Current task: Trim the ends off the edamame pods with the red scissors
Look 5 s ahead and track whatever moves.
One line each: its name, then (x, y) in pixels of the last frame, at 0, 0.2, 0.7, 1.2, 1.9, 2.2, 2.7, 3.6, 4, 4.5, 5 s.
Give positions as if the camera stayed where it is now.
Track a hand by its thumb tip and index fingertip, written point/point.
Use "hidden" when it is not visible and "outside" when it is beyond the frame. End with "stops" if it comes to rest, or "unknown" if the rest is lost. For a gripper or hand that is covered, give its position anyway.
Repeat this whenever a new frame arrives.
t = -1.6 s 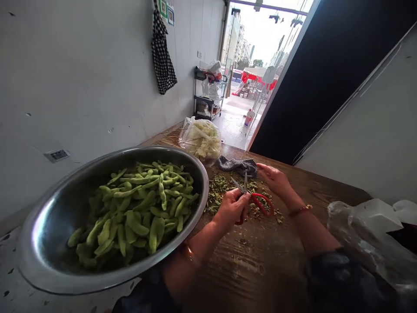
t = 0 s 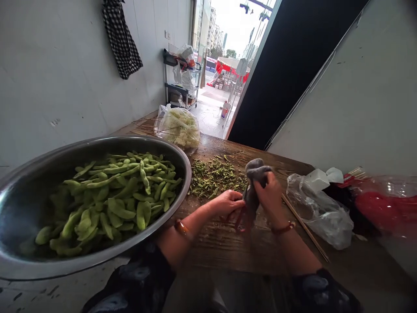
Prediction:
red-handled scissors: (242, 216) (243, 210) (242, 210) (245, 212) (245, 205) (244, 202) (241, 191) (239, 191) (241, 194) (239, 200) (244, 190)
grey cloth: (255, 181) (276, 182) (258, 174) (270, 175) (275, 183) (262, 190) (254, 197) (252, 197) (251, 199) (256, 200) (333, 242)
wooden chopsticks: (305, 227) (305, 227) (305, 227) (305, 227) (305, 227) (305, 227) (305, 211) (343, 216) (347, 218) (355, 232) (355, 232)
crumpled clear plastic bag: (323, 213) (323, 213) (323, 213) (323, 213) (323, 213) (323, 213) (323, 213) (340, 206) stops
left hand: (251, 202)/(243, 209) (251, 201)/(240, 207) (248, 202)/(240, 208) (252, 202)/(242, 209) (250, 189)/(242, 202) (255, 194)/(249, 195) (248, 185)/(238, 188) (246, 186)/(238, 188) (246, 187)/(239, 189) (252, 197)/(248, 198) (247, 183)/(248, 187)
right hand: (254, 178)/(259, 178) (278, 175)/(284, 168) (266, 174)/(265, 172) (277, 179)/(276, 177) (275, 181)/(272, 176) (257, 202)/(256, 191) (317, 225)/(314, 222) (351, 229)/(343, 221) (347, 231)/(345, 220) (249, 200)/(255, 184) (342, 227)/(343, 221)

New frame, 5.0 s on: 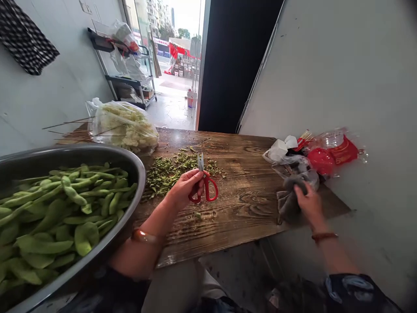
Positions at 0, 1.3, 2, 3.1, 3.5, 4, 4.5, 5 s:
red-handled scissors: (205, 181) (214, 207) (223, 192) (220, 185) (219, 183) (214, 187) (210, 203) (207, 190)
grey cloth: (289, 201) (229, 165) (238, 148) (164, 147) (164, 163) (193, 148) (211, 162) (238, 184)
left hand: (205, 173)/(209, 177) (218, 200)/(220, 211) (219, 196)/(216, 202) unknown
right hand: (295, 187)/(296, 181) (228, 174)/(226, 164) (232, 143)/(233, 140) (171, 149)/(163, 144) (172, 157)/(161, 156) (200, 155)/(197, 148) unknown

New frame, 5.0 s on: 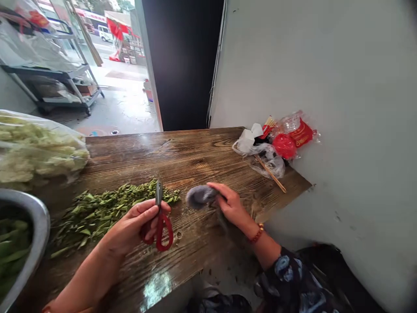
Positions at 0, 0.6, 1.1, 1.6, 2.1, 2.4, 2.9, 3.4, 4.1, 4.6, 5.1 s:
red-handled scissors: (160, 221) (162, 221) (159, 222) (159, 222) (172, 208) (170, 212) (169, 237) (162, 231) (152, 222) outside outside
grey cloth: (203, 197) (188, 225) (231, 187) (222, 158) (230, 138) (198, 142) (163, 180) (164, 169) (216, 185) (243, 204) (184, 242)
left hand: (158, 208)/(167, 211) (161, 209)/(169, 209) (160, 208)/(170, 209) (160, 207)/(169, 211) (167, 209)/(178, 216) (169, 207)/(179, 218) (168, 232)/(183, 236) unknown
right hand: (220, 194)/(210, 183) (209, 227)/(196, 215) (236, 209)/(234, 192) (222, 168)/(219, 160) (220, 138)/(222, 135) (203, 151)/(198, 146) (175, 189)/(165, 183) (172, 179)/(167, 168) (224, 200)/(218, 188) (249, 214)/(241, 199) (196, 261)/(187, 237)

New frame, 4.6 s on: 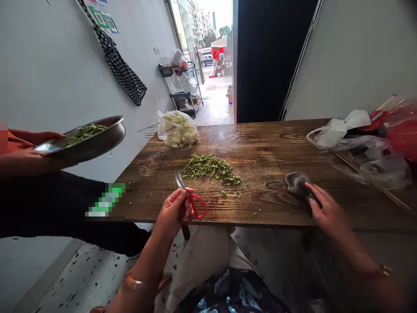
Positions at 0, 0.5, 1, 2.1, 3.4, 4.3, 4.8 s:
red-handled scissors: (190, 199) (159, 223) (134, 257) (142, 248) (161, 204) (169, 200) (173, 200)
grey cloth: (299, 185) (238, 183) (178, 200) (230, 241) (213, 177) (213, 157) (256, 140)
left hand: (188, 192)/(193, 191) (156, 214)/(164, 212) (130, 245)/(142, 241) (138, 236)/(150, 233) (158, 195)/(168, 194) (165, 194)/(174, 193) (167, 195)/(178, 197)
right hand: (304, 196)/(298, 180) (244, 198)/(241, 181) (198, 205)/(184, 203) (239, 219)/(230, 226) (228, 182)/(219, 175) (216, 154)/(214, 141) (252, 140)/(256, 137)

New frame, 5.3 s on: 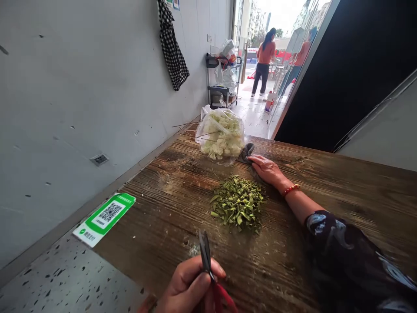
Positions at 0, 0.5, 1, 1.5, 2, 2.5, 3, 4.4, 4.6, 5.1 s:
red-handled scissors: (211, 276) (212, 298) outside outside outside outside outside stops
grey cloth: (247, 153) (237, 181) (330, 216) (346, 248) (372, 299) hidden hidden outside outside (114, 218)
left hand: (206, 277)/(219, 276) (209, 282)/(223, 278) (209, 298)/(222, 286) (210, 312)/(220, 289) (223, 312)/(228, 286) outside (335, 311)/(345, 303) (154, 300)/(161, 272) (108, 266)/(114, 245) (80, 248)/(87, 233)
right hand: (253, 164)/(247, 158) (250, 175)/(237, 168) (338, 239)/(330, 219) unknown

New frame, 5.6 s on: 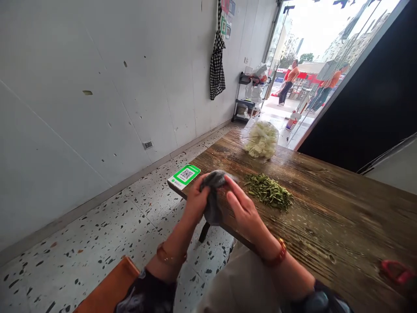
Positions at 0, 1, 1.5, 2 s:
grey cloth: (214, 193) (256, 176) (308, 249) (333, 224)
left hand: (209, 183)/(208, 171) (257, 165)/(258, 160) (327, 268)/(342, 264) (315, 226)/(320, 209)
right hand: (230, 196)/(225, 178) (338, 255)/(331, 236) (369, 260)/(357, 240) (385, 264)/(371, 241)

